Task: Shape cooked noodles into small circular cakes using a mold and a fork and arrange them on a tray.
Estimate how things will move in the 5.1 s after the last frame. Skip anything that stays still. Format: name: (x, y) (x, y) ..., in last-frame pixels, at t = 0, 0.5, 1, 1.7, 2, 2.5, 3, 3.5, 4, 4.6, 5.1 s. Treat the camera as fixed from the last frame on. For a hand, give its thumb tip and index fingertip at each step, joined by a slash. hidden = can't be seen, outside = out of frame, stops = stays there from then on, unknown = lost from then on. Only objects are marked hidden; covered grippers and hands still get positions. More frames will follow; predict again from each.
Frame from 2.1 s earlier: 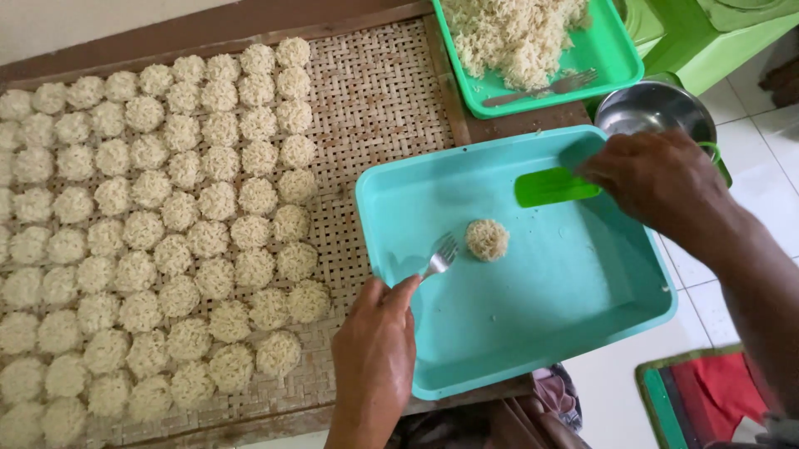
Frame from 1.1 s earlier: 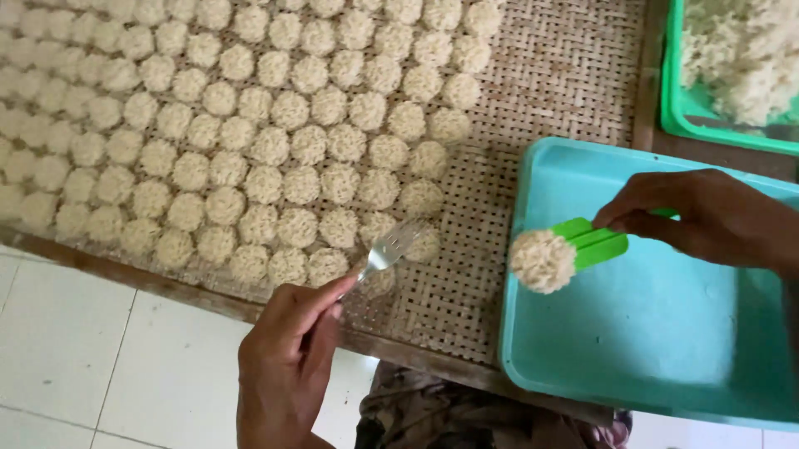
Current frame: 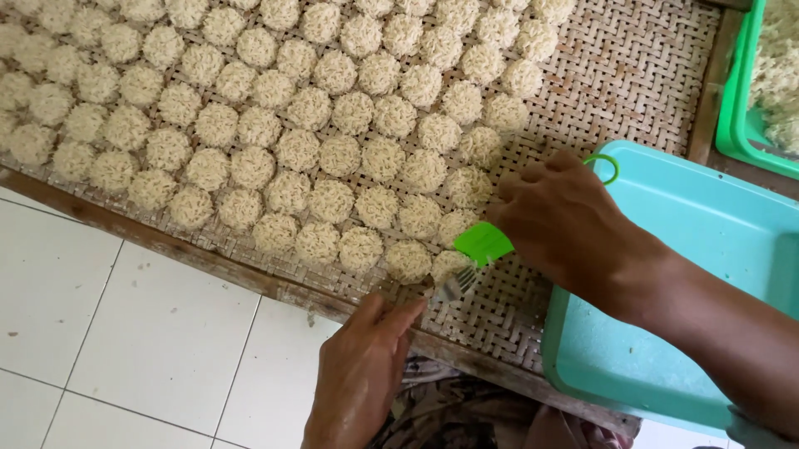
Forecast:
teal plastic tray: (712, 297) (712, 297) (712, 297) (712, 297) (712, 297) (698, 317) (712, 271) (649, 245) (667, 245) stops
green plastic spatula: (506, 233) (495, 238) (545, 230) (563, 225) outside outside outside (696, 89) outside outside (724, 243)
metal fork: (431, 299) (449, 294) (428, 302) (399, 320) (486, 317) (550, 314) (526, 320) (527, 325) (498, 241) (769, 229) (691, 257)
left hand: (402, 331)/(421, 304) (423, 329)/(439, 296) (399, 335)/(420, 307) (371, 347)/(392, 320) (454, 340)/(472, 319) (532, 330)/(527, 316) (506, 332)/(506, 321) (503, 335)/(511, 324) (482, 287)/(474, 267) (762, 281)/(779, 263) (683, 301)/(678, 288)
right hand: (513, 227)/(508, 229) (499, 237)/(508, 234) (557, 237)/(553, 232) (570, 237)/(561, 228) outside outside outside (704, 102)/(690, 67) (794, 171)/(737, 161) outside outside

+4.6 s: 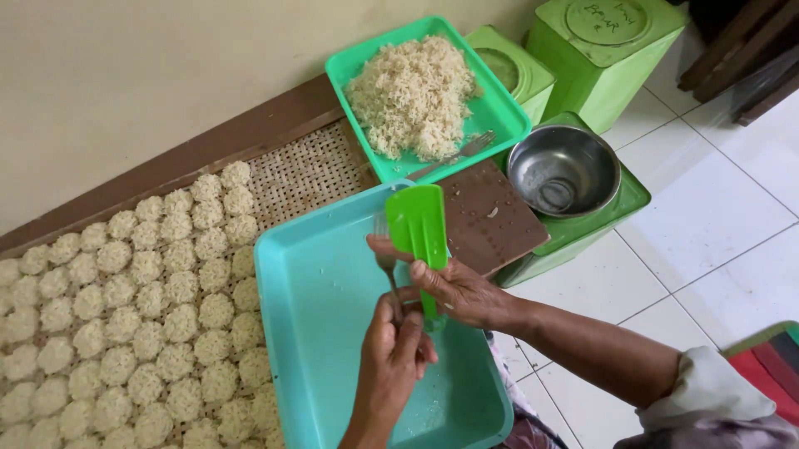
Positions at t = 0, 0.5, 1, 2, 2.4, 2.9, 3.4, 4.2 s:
green plastic spatula: (424, 253) (410, 292) (391, 311) (365, 337) (343, 342) (272, 377) (252, 393) (250, 390)
metal fork: (392, 284) (398, 320) (380, 335) (357, 358) (342, 358) (284, 384) (263, 393) (260, 390)
metal ring mold: (557, 195) (557, 195) (560, 192) (563, 165) (596, 162) (477, 295) (346, 430) (340, 408)
metal ring mold: (557, 195) (557, 195) (560, 192) (563, 165) (596, 162) (485, 300) (347, 428) (376, 433)
left hand: (418, 319)/(422, 295) (413, 359)/(412, 346) (396, 376)/(395, 364) (379, 409)/(379, 390) (359, 411)/(365, 397) (301, 448)/(307, 434) outside/(284, 445) outside/(286, 441)
right hand: (414, 269)/(376, 247) (553, 174)/(541, 155) (584, 203)/(555, 179) (571, 157)/(561, 143) (594, 151)/(589, 142) (479, 276)/(456, 266) (339, 421)/(334, 409) (379, 430)/(363, 412)

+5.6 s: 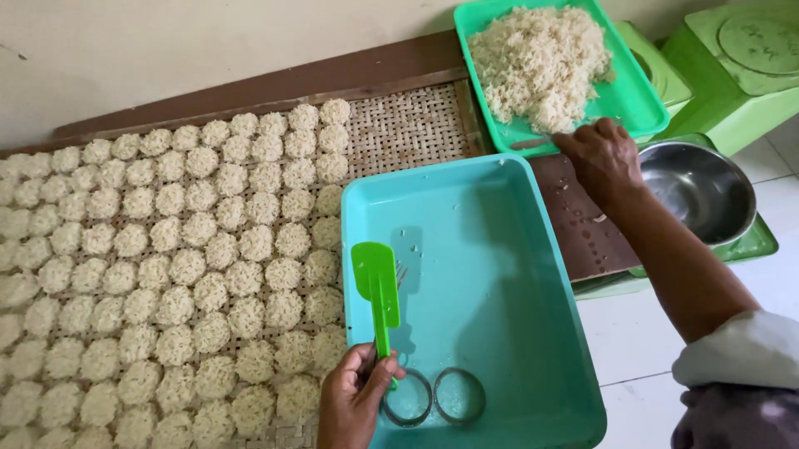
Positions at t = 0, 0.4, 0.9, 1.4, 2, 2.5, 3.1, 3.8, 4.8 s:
green plastic spatula: (380, 309) (381, 313) (385, 305) (389, 301) (384, 299) (382, 302) (384, 307) (345, 300) (340, 308)
metal fork: (383, 312) (387, 308) (394, 301) (398, 294) (389, 298) (390, 300) (392, 306) (354, 297) (348, 302)
small clump of cooked noodles: hidden hidden hidden hidden hidden (570, 107) (569, 130) (454, 263) (396, 358)
left hand: (393, 363)/(395, 357) (403, 361)/(404, 350) (403, 357)/(404, 345) (406, 349)/(406, 339) (398, 348)/(401, 338) (396, 352)/(399, 341) (396, 360)/(401, 348) (370, 358)/(370, 343) (364, 367)/(365, 349)
right hand: (571, 147)/(558, 137) (524, 236)/(527, 179) (544, 162)/(531, 151) (532, 137)/(535, 110) (561, 124)/(568, 117) (573, 116)/(575, 101) (573, 132)/(570, 124) (490, 280)/(444, 257) (417, 343)/(363, 329)

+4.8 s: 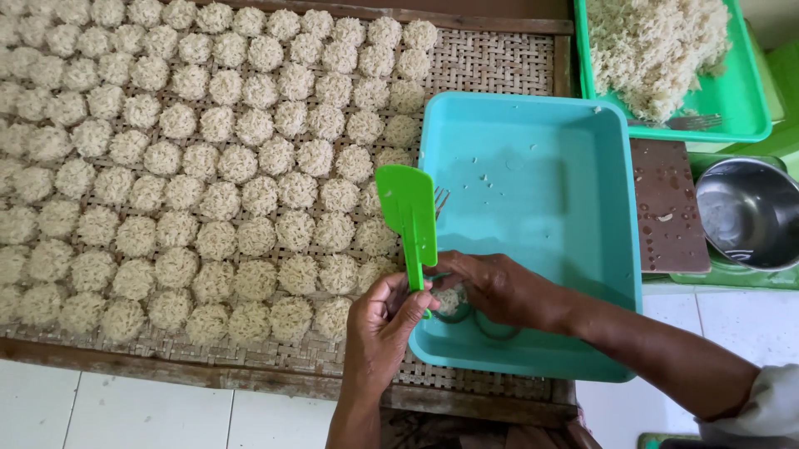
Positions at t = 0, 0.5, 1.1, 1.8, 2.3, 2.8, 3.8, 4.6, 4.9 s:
green plastic spatula: (412, 237) (421, 242) (420, 243) (426, 243) (421, 237) (438, 231) (442, 233) (436, 228) (444, 236)
metal fork: (422, 233) (430, 236) (430, 237) (436, 237) (429, 234) (444, 226) (448, 229) (444, 225) (453, 236)
clump of cooked noodles: hidden hidden hidden hidden hidden hidden (677, 86) (698, 98) (570, 268)
left hand: (429, 300)/(429, 284) (436, 303)/(436, 290) (435, 305)/(434, 290) (439, 303)/(440, 288) (432, 296)/(435, 283) (447, 284)/(448, 274) (450, 282)/(451, 275) (445, 282)/(446, 273) (454, 298)/(453, 288)
right hand: (473, 290)/(426, 264) (449, 301)/(421, 273) (466, 298)/(440, 294) (469, 286)/(448, 270) (524, 237)/(480, 228) (627, 116)/(663, 105) (641, 96)/(687, 92) (717, 96)/(704, 74) (622, 300)/(547, 259)

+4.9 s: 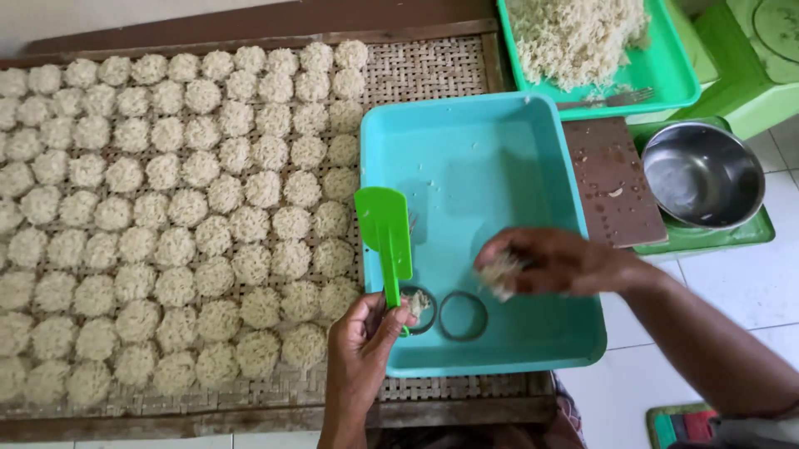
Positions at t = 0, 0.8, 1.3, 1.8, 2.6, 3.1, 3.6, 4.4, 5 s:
green plastic spatula: (388, 256) (379, 294) (381, 301) (390, 301) (412, 287) (494, 281) (630, 83) (593, 71) (593, 71)
metal fork: (397, 254) (400, 277) (399, 284) (404, 287) (407, 288) (448, 294) (412, 264) (348, 285) (344, 289)
metal fork: (603, 101) (603, 101) (603, 101) (603, 101) (603, 101) (603, 101) (603, 101) (603, 101) (621, 87)
clump of cooked noodles: (501, 273) (464, 325) (464, 325) (461, 317) (470, 301) stops
left hand: (405, 316)/(405, 305) (408, 339)/(408, 326) (407, 344)/(407, 331) (412, 347)/(412, 331) (429, 344)/(427, 326) (456, 339)/(460, 321) (415, 310)/(423, 288) (349, 318)/(357, 308) (346, 322)/(356, 311)
right hand: (548, 298)/(483, 266) (482, 319)/(449, 283) (483, 326)/(458, 314) (478, 320)/(455, 301) (483, 310)/(472, 297) (479, 326)/(478, 317) (605, 111)/(602, 105) (627, 95)/(620, 94) (617, 108)/(612, 109)

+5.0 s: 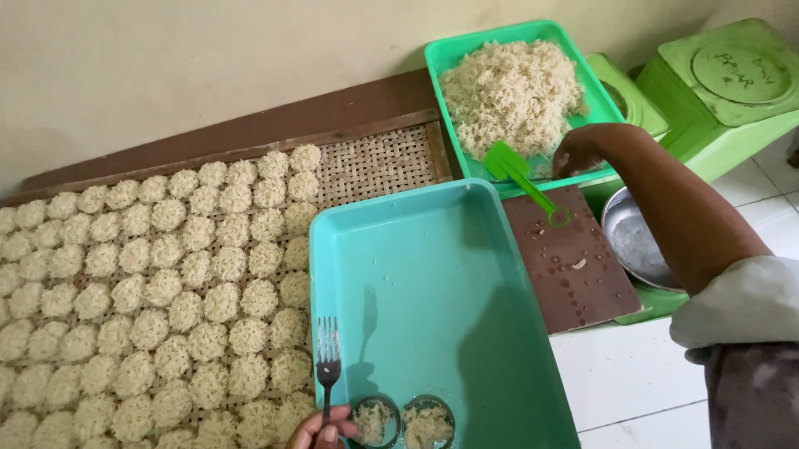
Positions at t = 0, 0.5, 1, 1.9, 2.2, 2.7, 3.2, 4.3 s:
metal fork: (327, 389) (324, 409) (364, 424) (402, 441) (401, 443) (405, 429) (404, 425) (414, 442)
metal fork: (562, 167) (578, 139) (562, 345) (470, 412) (468, 401) (474, 417) (483, 409) (494, 426)
clump of cooked noodles: (426, 427) (426, 427) (426, 427) (438, 397) stops
left hand: (330, 429)/(342, 412) outside/(330, 439) outside/(348, 441) outside outside outside/(394, 441) outside/(388, 442) outside
right hand: (570, 177)/(567, 177) (627, 141)/(615, 141) (601, 328)/(593, 318) (510, 416)/(494, 410) (492, 402)/(479, 391) (504, 409)/(487, 398) (505, 407)/(488, 394) (517, 424)/(498, 409)

